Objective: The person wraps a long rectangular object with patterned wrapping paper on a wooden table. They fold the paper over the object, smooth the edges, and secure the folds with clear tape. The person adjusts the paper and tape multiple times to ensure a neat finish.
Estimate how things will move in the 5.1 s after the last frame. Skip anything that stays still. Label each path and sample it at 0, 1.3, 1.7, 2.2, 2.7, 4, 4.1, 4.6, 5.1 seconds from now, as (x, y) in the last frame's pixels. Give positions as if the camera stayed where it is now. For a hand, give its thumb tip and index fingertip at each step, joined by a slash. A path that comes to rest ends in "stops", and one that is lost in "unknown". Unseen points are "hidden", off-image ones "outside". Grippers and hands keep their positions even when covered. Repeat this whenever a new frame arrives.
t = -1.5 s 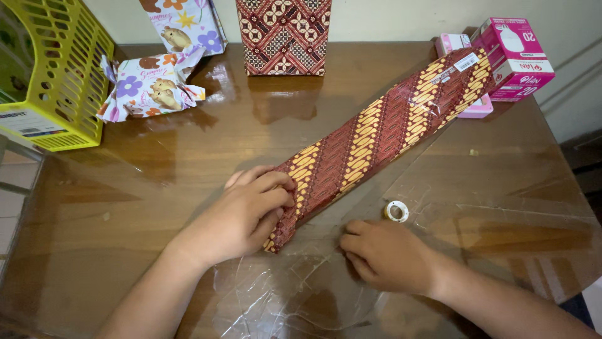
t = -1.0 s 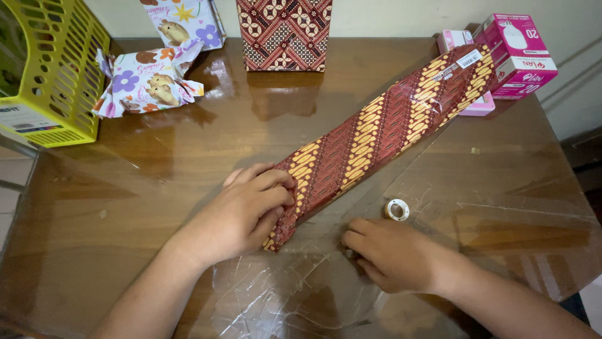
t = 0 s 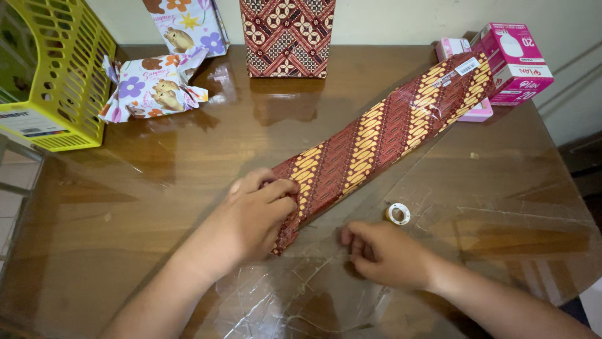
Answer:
long batik-wrapped package: (370, 147) (370, 141) (370, 138) (365, 139) (370, 145) (372, 135) (373, 135) (368, 130) (373, 128)
short strip of clear tape: hidden (331, 259) (333, 260) (346, 265) (290, 179) (287, 182) (289, 182) (294, 190) hidden
left hand: (281, 221)/(293, 209) (323, 256)/(318, 198) (323, 257)/(317, 199) (310, 247)/(299, 192) (277, 188)/(268, 156) (279, 184)/(275, 181) (278, 185)/(275, 183) (292, 192)/(286, 183) (278, 200)/(279, 174)
right hand: (356, 260)/(347, 247) (341, 264)/(343, 261) (347, 263)/(348, 261) (365, 270)/(358, 268) (310, 177)/(298, 182) (298, 185)/(295, 187) (299, 185)/(293, 186) (306, 192)/(299, 194) (315, 185)/(300, 185)

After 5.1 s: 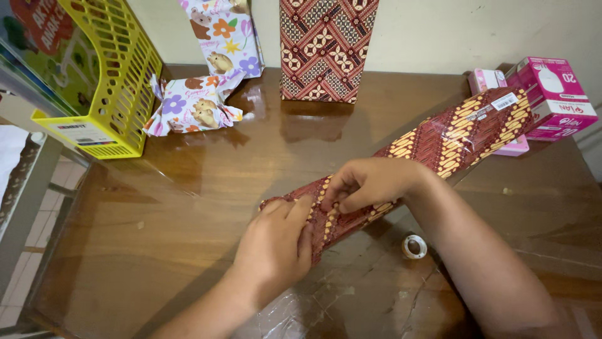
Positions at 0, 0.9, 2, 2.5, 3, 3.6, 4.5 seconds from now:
long batik-wrapped package: (404, 160) (413, 156) (416, 161) (416, 162) (418, 161) (416, 159) (413, 164)
left hand: (306, 228)/(309, 202) (330, 230)/(330, 210) (337, 211)/(327, 208) (334, 211)/(327, 212) (331, 211)/(328, 209) (336, 208)/(327, 209) (334, 207)/(324, 204)
right hand: (342, 213)/(325, 211) (354, 200)/(324, 182) (342, 205)/(337, 187) (351, 198)/(352, 180) (344, 211)/(345, 205) (350, 203)/(351, 201) (358, 200)/(372, 185)

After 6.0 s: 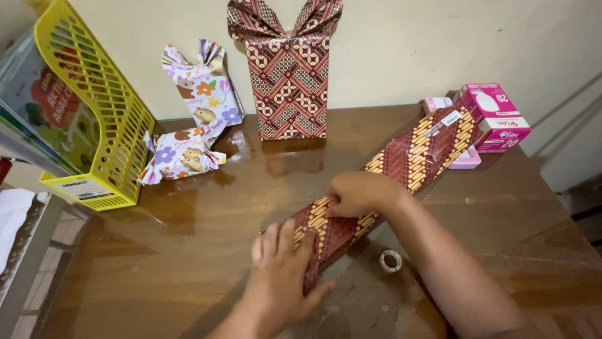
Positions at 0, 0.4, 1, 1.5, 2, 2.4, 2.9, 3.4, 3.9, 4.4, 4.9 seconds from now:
long batik-wrapped package: (374, 188) (355, 211) (313, 217) (307, 220) (304, 220) (307, 219) (310, 219) (364, 211) (438, 220) (507, 255) (447, 234)
left hand: (328, 279)/(308, 229) (251, 259)/(256, 211) (249, 249)/(254, 213) (393, 261)/(391, 206) (393, 250)/(390, 206) (362, 247)/(373, 188) (361, 247)/(362, 185) (401, 252)/(405, 178) (469, 267)/(480, 179) (521, 303)/(579, 228) (417, 270)/(415, 214)
right hand: (327, 214)/(338, 207) (358, 176)/(362, 159) (425, 227)/(424, 177) (436, 204)/(441, 167) (421, 213)/(414, 183) (438, 200)/(428, 172) (448, 190)/(433, 162) (500, 170)/(441, 166) (540, 196)/(480, 175) (491, 192)/(451, 163) (470, 212)/(444, 176)

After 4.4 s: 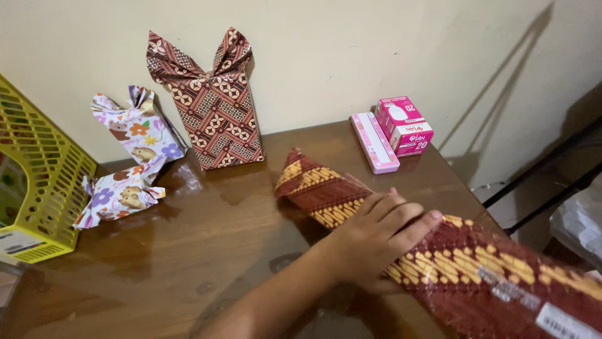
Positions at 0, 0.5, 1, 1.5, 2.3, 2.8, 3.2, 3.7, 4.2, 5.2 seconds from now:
long batik-wrapped package: (409, 245) (375, 234) (337, 235) (311, 240) (300, 234) (304, 234) (310, 235) (310, 232) stops
small roll of clear tape: (318, 264) (319, 263) (243, 256) (237, 258) stops
left hand: (411, 284)/(434, 212) (339, 269)/(331, 219) (238, 285)/(247, 262) (263, 301)/(279, 260) (245, 321)/(279, 281) (255, 334)/(289, 302) outside/(290, 327) outside/(280, 332) (259, 333)/(267, 325) (261, 325)/(263, 322)
right hand: (401, 192)/(370, 170) (389, 211)/(368, 182) (357, 210)/(360, 171) (339, 210)/(347, 179) outside/(281, 297) outside/(294, 323) outside/(301, 334) outside outside (318, 333)/(318, 320)

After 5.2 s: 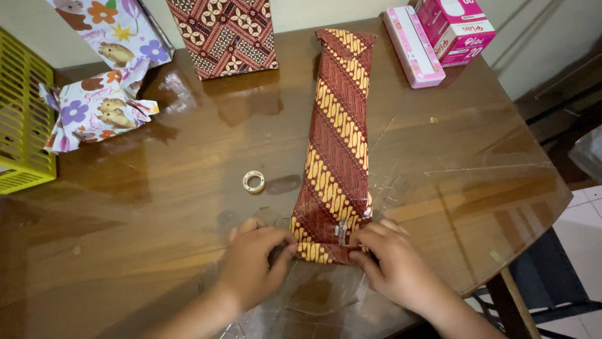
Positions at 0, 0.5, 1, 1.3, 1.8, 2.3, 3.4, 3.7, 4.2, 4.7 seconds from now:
long batik-wrapped package: (339, 151) (339, 152) (336, 152) (337, 152) (341, 151) (342, 152) (342, 146) (339, 147) (351, 149) (354, 151)
left hand: (290, 252)/(292, 248) (286, 261)/(298, 249) (302, 284)/(324, 252) (293, 290)/(320, 252) (296, 286)/(308, 261) (300, 286)/(310, 262) (308, 272)/(318, 251) (299, 265)/(319, 248) (308, 266)/(324, 251) (330, 272)/(334, 256)
right hand: (354, 258)/(353, 245) (362, 261)/(367, 244) (367, 290)/(342, 258) (371, 288)/(351, 261) (378, 290)/(367, 266) (353, 301)/(342, 265) (362, 274)/(342, 251) (374, 262)/(359, 245) (395, 238)/(386, 236) (404, 245)/(394, 238)

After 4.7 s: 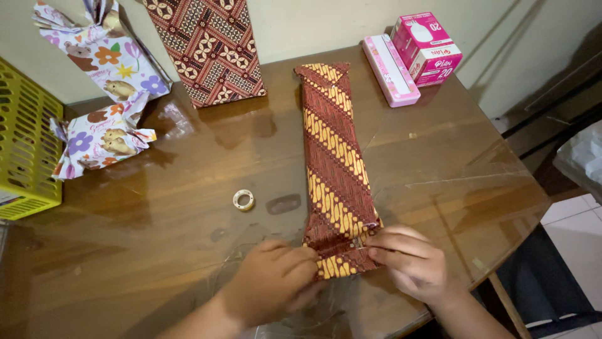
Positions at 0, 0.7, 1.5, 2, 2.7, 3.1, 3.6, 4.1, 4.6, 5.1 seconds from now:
left hand: (316, 284)/(318, 269) (311, 283)/(337, 267) (310, 294)/(326, 271) (313, 294)/(327, 275) (307, 273)/(322, 257) (314, 258)/(313, 250) (316, 256)/(304, 253) (313, 254)/(295, 234) (314, 254)/(299, 243) (311, 278)/(318, 245)
right hand: (385, 256)/(375, 250) (374, 272)/(373, 268) (384, 290)/(367, 277) (379, 281)/(372, 269) (371, 278)/(358, 260) (364, 257)/(363, 249) (360, 258)/(377, 240) (360, 257)/(390, 221) (374, 263)/(379, 231) (362, 279)/(348, 253)

